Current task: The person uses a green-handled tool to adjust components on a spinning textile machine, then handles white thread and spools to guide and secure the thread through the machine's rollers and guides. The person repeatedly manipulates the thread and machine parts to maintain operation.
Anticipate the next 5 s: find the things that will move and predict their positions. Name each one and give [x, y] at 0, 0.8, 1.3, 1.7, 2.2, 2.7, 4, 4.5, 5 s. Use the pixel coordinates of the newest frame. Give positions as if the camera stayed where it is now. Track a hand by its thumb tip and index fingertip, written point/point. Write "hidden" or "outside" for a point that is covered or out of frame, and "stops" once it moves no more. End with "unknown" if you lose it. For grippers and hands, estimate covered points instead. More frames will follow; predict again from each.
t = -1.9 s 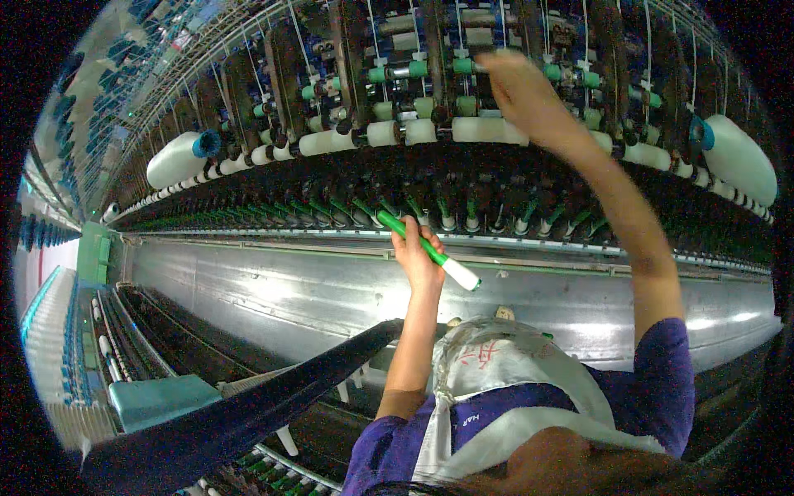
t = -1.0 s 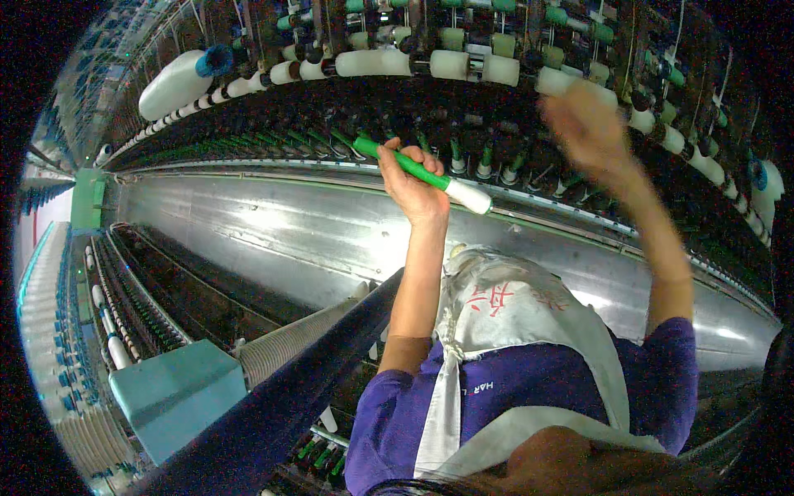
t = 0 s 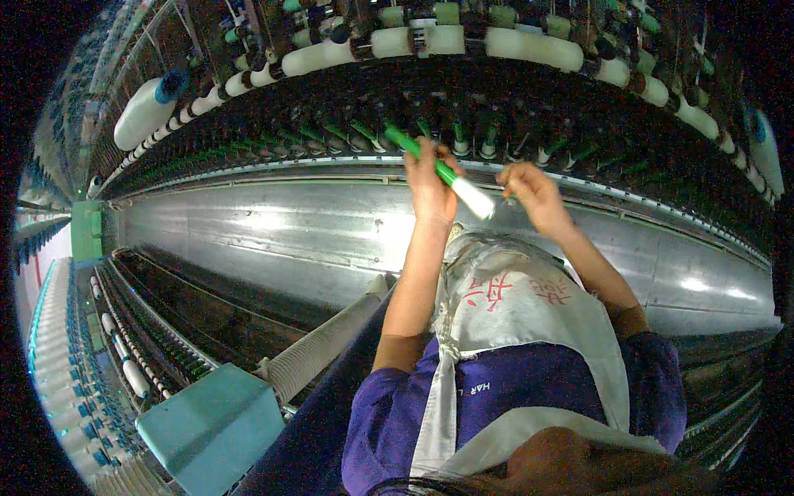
green bobbin tube with white yarn: [439, 171] [341, 208] [346, 213] [351, 199] [478, 170] [515, 149] hidden hidden hidden
white segmented clearer roller: [533, 48] [533, 48] [533, 48] [533, 48] [533, 48] [533, 48] [534, 196] [506, 163] [497, 60]
left hand: [425, 142]/[427, 144] [346, 213]/[337, 208] [345, 199]/[340, 197] [351, 190]/[340, 182] [478, 177]/[481, 159] [522, 150]/[509, 137] [553, 180]/[573, 162] [510, 145]/[524, 127] [525, 50]/[526, 38]
right hand: [509, 177]/[508, 183] [540, 215]/[542, 214] [529, 191]/[528, 173] [536, 184]/[533, 176] [542, 170]/[540, 168] [585, 141]/[574, 135] [554, 36]/[571, 34] [550, 35]/[555, 24] [534, 202]/[534, 197]

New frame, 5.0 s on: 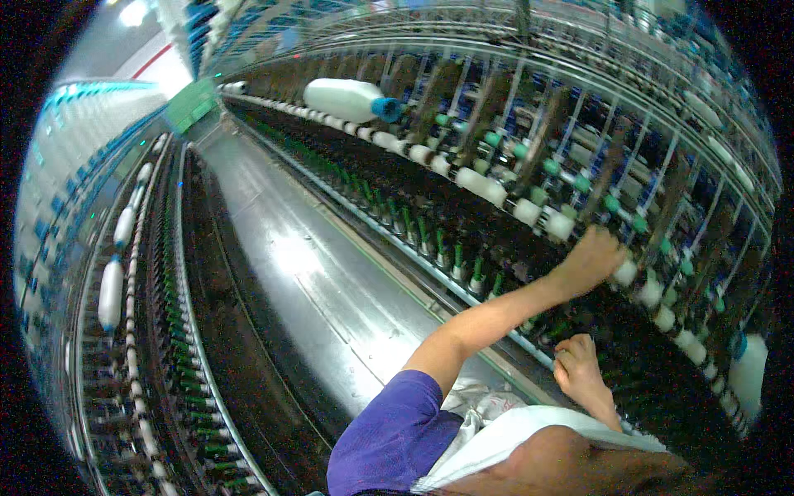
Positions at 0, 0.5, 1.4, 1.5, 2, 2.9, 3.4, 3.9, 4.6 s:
nearly empty blue roving bobbin: hidden hidden hidden hidden hidden [256, 22] [266, 69] [237, 138] [255, 91]
left hand: [609, 257]/[614, 248] [471, 264]/[482, 251] [316, 176]/[312, 172] [302, 174]/[298, 170] [262, 120]/[261, 119] [245, 20]/[249, 15] [262, 67]/[264, 57] [233, 140]/[237, 136] [251, 225]/[251, 230]
right hand: [558, 365]/[561, 360] [473, 277]/[474, 269] [316, 122]/[314, 120] [302, 114]/[299, 112] [279, 65]/[277, 63] [296, 49]/[294, 42] [262, 102]/[273, 90] [239, 156]/[243, 152] [268, 98]/[270, 86]

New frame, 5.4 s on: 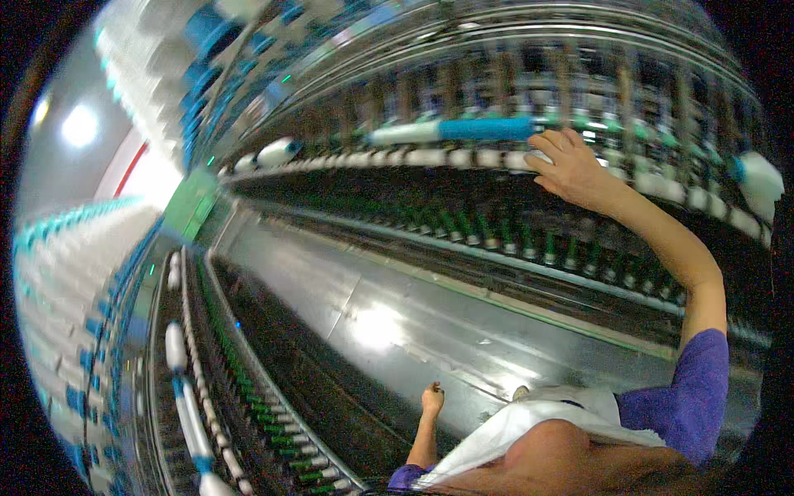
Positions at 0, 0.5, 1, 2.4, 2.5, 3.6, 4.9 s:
full white roving bobbin on blue tube: [760, 184] [766, 195] [766, 223] hidden hidden hidden hidden
white roving strand: hidden hidden hidden hidden hidden [550, 10] [529, 47]
left hand: [438, 390]/[437, 383] [674, 291]/[672, 280] [762, 255]/[761, 239] outside unknown

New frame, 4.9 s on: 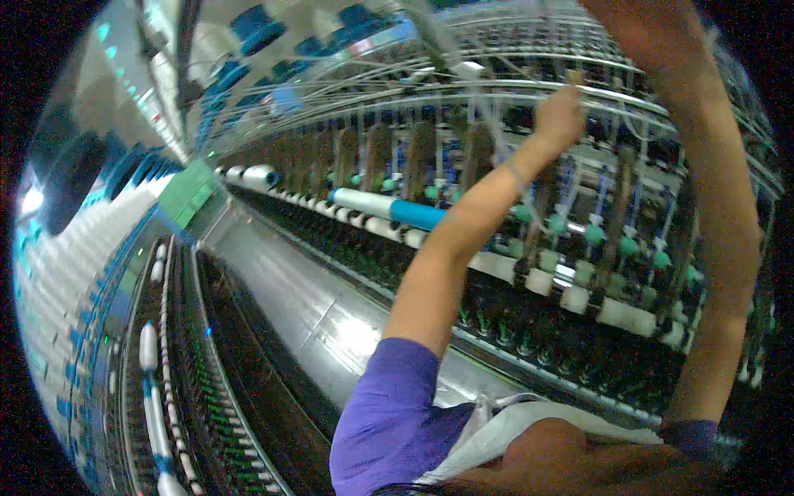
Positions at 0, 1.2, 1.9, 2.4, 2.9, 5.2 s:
white roving strand: [502, 143] [551, 185] [586, 168] [571, 171] [511, 219] hidden
left hand: [582, 113]/[577, 82] [544, 188]/[538, 209] [564, 193]/[562, 193] [558, 207]/[555, 201] [497, 232]/[493, 231] [331, 359]/[338, 359]

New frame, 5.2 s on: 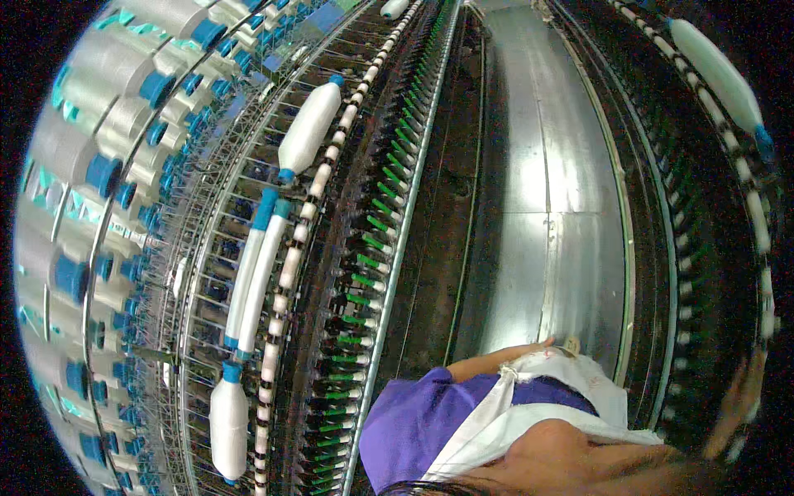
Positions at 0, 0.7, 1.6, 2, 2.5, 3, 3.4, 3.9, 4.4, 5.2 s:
left hand: [549, 368]/[553, 366] [482, 172]/[476, 167] [318, 89]/[314, 91] [335, 88]/[325, 87] [348, 89]/[339, 90] [394, 92]/[392, 92] [353, 93]/[333, 97] [351, 94]/[333, 95] [354, 99]/[334, 101] [483, 193]/[475, 200]
right hand: [749, 350]/[757, 337] [508, 127]/[506, 124] [403, 112]/[404, 112] [409, 115]/[409, 116] [462, 125]/[461, 125] [494, 124]/[493, 125] [495, 125]/[495, 126] [501, 125]/[500, 126] [484, 129]/[484, 129] [485, 177]/[482, 178]

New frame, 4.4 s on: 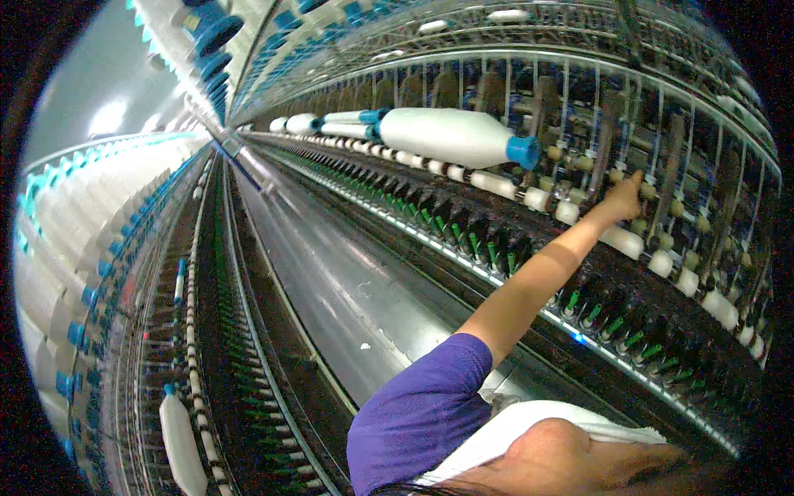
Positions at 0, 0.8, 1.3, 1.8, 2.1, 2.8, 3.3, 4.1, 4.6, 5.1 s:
blue bobbin thinly covered in white roving: hidden hidden hidden hidden hidden [114, 264] [127, 281] [199, 332] [209, 300] [174, 287]
left hand: [635, 210]/[636, 171] [390, 324]/[388, 313] [313, 331]/[308, 325] [231, 319]/[227, 320] [175, 301]/[175, 304] [117, 265]/[110, 268] [142, 286]/[135, 289] [224, 308]/[226, 306] [314, 325]/[319, 331] [336, 306]/[342, 309]
right hand: [565, 412]/[569, 413] [488, 364]/[490, 361] [396, 302]/[394, 299] [240, 290]/[237, 289] [178, 301]/[172, 302] [151, 327]/[142, 327] [167, 285]/[158, 292] [233, 300]/[224, 312] [231, 286]/[220, 289] [177, 274]/[167, 274]

